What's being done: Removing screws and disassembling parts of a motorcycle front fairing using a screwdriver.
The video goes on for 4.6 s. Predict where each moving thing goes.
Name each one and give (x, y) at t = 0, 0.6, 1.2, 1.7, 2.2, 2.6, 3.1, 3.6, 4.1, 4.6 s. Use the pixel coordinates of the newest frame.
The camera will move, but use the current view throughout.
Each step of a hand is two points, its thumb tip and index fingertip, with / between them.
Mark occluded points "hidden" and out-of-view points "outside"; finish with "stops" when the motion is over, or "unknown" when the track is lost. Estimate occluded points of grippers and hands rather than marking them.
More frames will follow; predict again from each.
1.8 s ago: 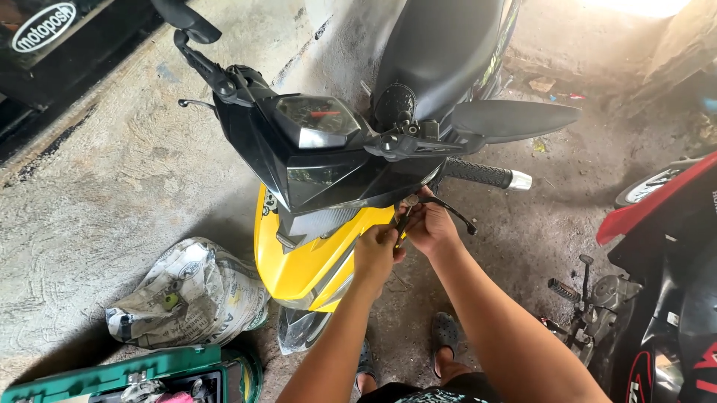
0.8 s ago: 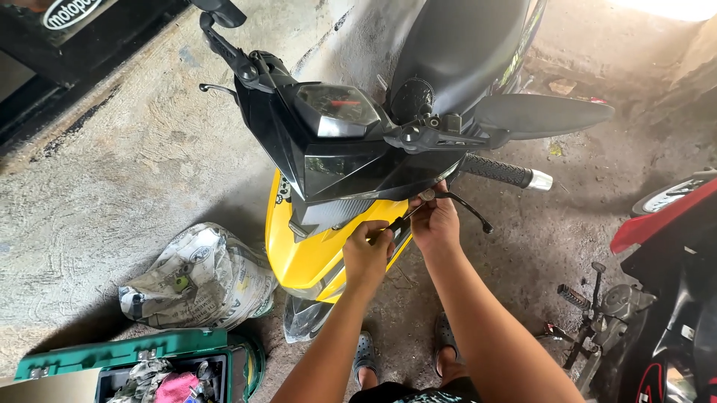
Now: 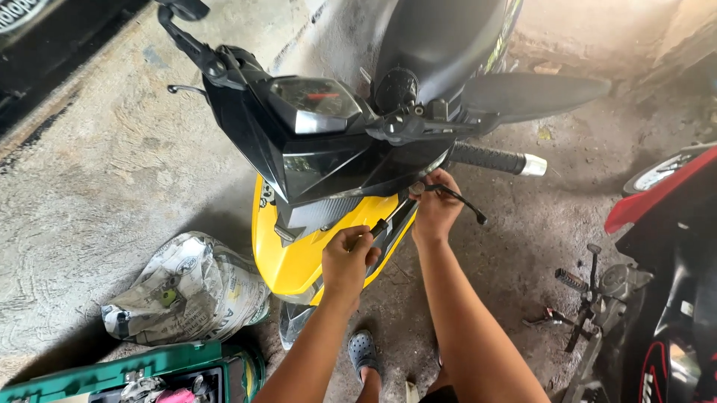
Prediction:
black-handled screwdriver: (380, 227) (355, 262) (297, 283) (311, 213) (317, 175) (321, 181) (260, 187) (265, 171) (274, 171) (265, 165)
motorcycle handlebar with black cowl: (325, 132) (325, 132) (325, 132) (325, 132) (334, 130) (335, 122) (314, 123) (315, 126) (289, 128) (368, 114)
left hand: (369, 237)/(369, 233) (344, 263)/(357, 258) (298, 282)/(315, 274) (249, 238)/(268, 237) (211, 101)/(222, 108) (228, 103)/(230, 99) (209, 108)/(215, 106) (212, 111)/(220, 109) (196, 118)/(195, 115) (273, 132)/(269, 130)
right hand: (425, 177)/(426, 171) (378, 259)/(378, 254) (305, 312)/(301, 297) (318, 234)/(317, 235) (324, 194)/(322, 195) (318, 198)/(321, 197) (259, 194)/(263, 188) (258, 167)/(281, 155) (269, 169)/(287, 153) (260, 170)/(273, 151)

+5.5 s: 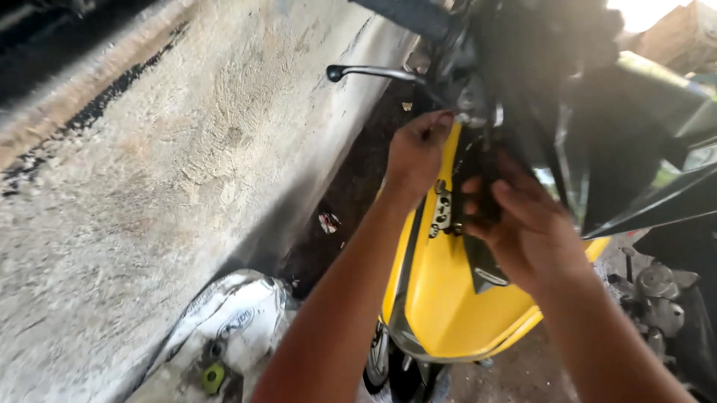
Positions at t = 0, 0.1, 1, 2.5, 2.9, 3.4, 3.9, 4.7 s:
black-handled screwdriver: (488, 179) (491, 181) (480, 154) (473, 115) (485, 108) (475, 117) (473, 122) (461, 119)
left hand: (447, 119)/(452, 116) (439, 142)/(452, 138) (435, 178)/(447, 157) (430, 109)/(443, 107) (456, 81)/(468, 86) (449, 103)/(449, 109) (452, 72)/(452, 92) (452, 81)/(447, 95)
right hand: (504, 185)/(488, 152) (506, 187)/(491, 154) (491, 158)/(483, 123) (483, 109)/(471, 75) (498, 113)/(482, 84) (485, 113)/(473, 87) (483, 115)/(474, 91) (469, 131)/(466, 101)

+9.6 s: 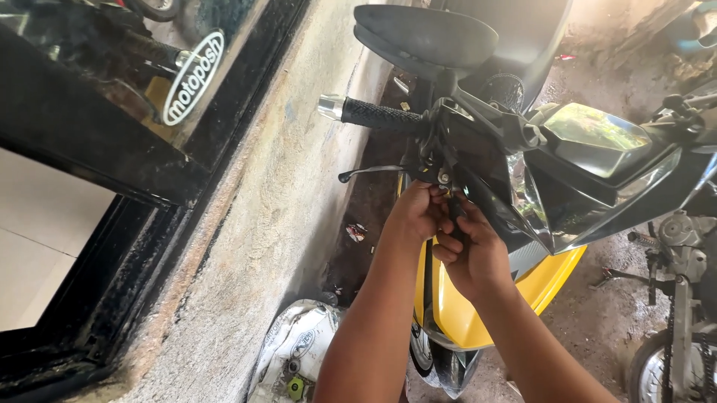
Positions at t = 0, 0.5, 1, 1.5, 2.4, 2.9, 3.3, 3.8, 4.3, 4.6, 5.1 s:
left hand: (443, 173)/(433, 188) (442, 173)/(430, 187) (445, 175)/(438, 182) (433, 166)/(420, 167) (427, 167)/(420, 167) (433, 164)/(420, 171) (429, 167)/(421, 166) stops
right hand: (462, 221)/(453, 193) (462, 223)/(454, 195) (468, 222)/(463, 201) (466, 219)/(460, 202) (464, 218)/(455, 193) (460, 203)/(458, 208) (451, 199)/(453, 203) (441, 204)/(442, 199) (443, 200)/(449, 203) (441, 201)/(441, 194) (438, 202)/(437, 192)

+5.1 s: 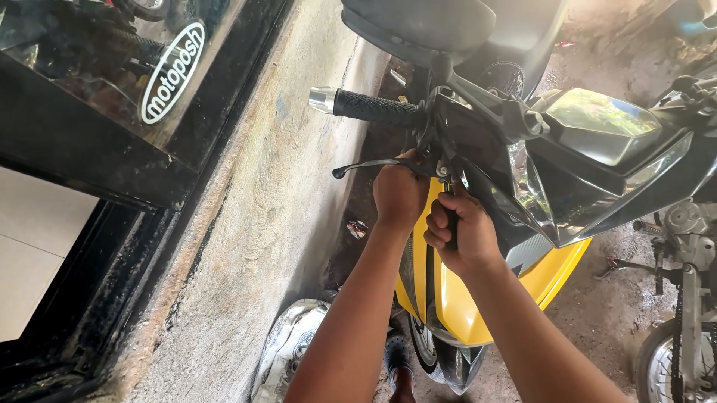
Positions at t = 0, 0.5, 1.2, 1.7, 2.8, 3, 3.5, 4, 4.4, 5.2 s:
left hand: (431, 160)/(426, 157) (434, 157)/(425, 161) (438, 157)/(423, 148) (441, 166)/(426, 171) (433, 168)/(443, 182) (433, 175)/(434, 191) (432, 169)/(440, 178) (436, 173)/(445, 183) (434, 165)/(440, 180) (428, 188)/(431, 197)
right hand: (444, 197)/(443, 187) (450, 195)/(448, 193) (461, 198)/(457, 195) (457, 192)/(457, 201) (460, 189)/(443, 194) (462, 200)/(447, 193) (461, 206)/(445, 195) (463, 206)/(448, 196) (465, 205)/(449, 197) (457, 203)/(441, 202)

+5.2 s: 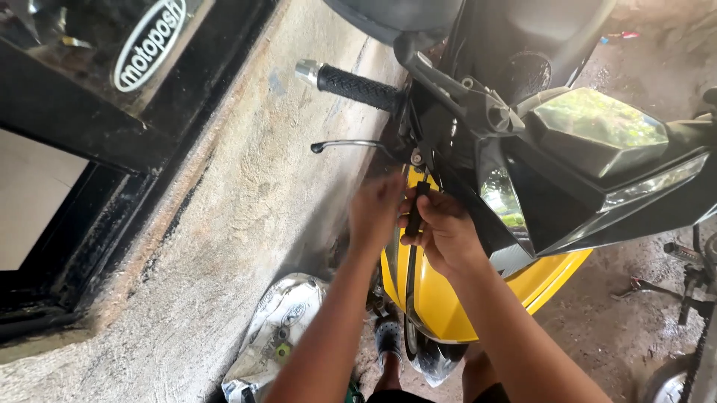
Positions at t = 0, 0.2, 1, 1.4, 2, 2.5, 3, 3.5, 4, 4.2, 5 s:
black-handled screwdriver: (418, 204) (416, 204) (414, 191) (411, 189) (405, 189) (403, 177) (400, 172) (389, 176) (389, 173) (391, 177) (394, 179)
left hand: (400, 181)/(405, 189) (392, 219)/(389, 220) (416, 202)/(407, 205) (418, 196)/(408, 188) (411, 196)/(402, 198) (402, 186)/(400, 207) (388, 178)/(392, 212) (372, 180)/(379, 215) (384, 188)/(378, 198) stops
right hand: (422, 198)/(410, 195) (424, 197)/(410, 194) (421, 186)/(409, 182) (424, 180)/(410, 175) (417, 182)/(399, 168) (411, 176)/(399, 170) (404, 176)/(395, 165) (399, 167)/(390, 159) (405, 160)/(394, 157) (407, 164)/(393, 154) (407, 166)/(397, 155)

